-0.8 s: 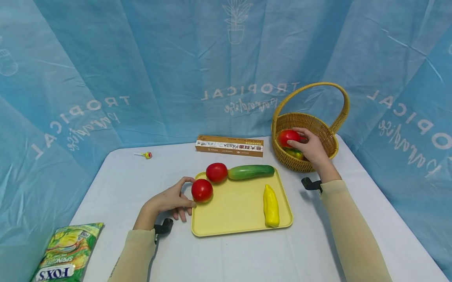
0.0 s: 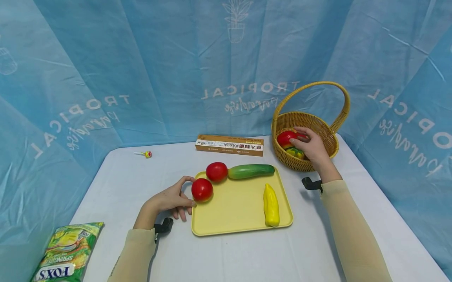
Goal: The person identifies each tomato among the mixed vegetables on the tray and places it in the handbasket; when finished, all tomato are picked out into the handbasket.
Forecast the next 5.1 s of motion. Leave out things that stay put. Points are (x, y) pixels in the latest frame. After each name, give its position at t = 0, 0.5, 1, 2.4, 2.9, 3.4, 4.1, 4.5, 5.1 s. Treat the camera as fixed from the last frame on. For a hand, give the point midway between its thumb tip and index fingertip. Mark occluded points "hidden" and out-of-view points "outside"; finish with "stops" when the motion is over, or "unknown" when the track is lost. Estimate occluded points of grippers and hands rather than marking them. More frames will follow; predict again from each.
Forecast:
right hand: (287, 133) (288, 129) (270, 125) (208, 154) (208, 161) (208, 165) (208, 167) stops

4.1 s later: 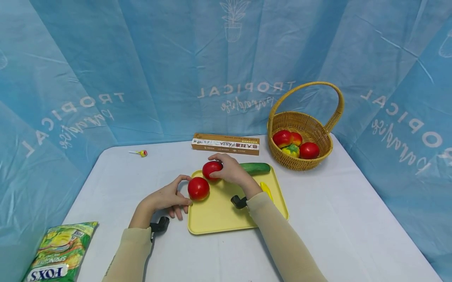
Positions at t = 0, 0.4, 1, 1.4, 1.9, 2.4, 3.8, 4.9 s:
red tomato: (213, 171) (213, 171) (212, 172) (211, 171) (211, 160) (231, 147) (301, 137) (303, 142)
right hand: (205, 166) (205, 167) (205, 168) (204, 167) (205, 155) (226, 143) (298, 132) (306, 131)

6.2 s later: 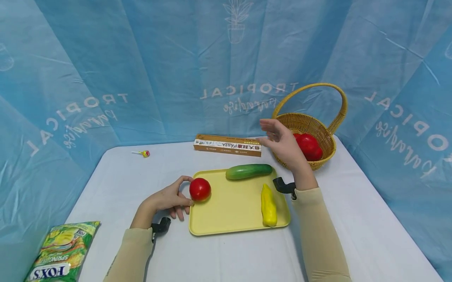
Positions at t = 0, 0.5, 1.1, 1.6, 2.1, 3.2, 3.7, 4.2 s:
red tomato: (200, 190) (200, 190) (200, 190) (200, 190) (200, 190) (200, 189) (200, 179) (222, 154)
right hand: (254, 130) (222, 135) (192, 164) (192, 178) (192, 183) (192, 186) (193, 176) (217, 152)

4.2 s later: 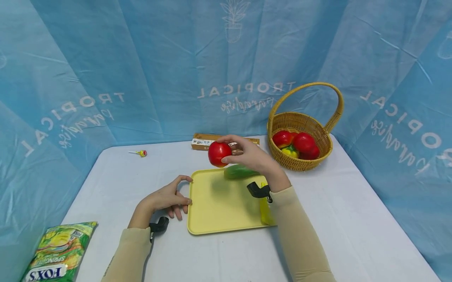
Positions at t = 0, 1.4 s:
red tomato: (220, 154) (293, 142)
right hand: (215, 151) (290, 139)

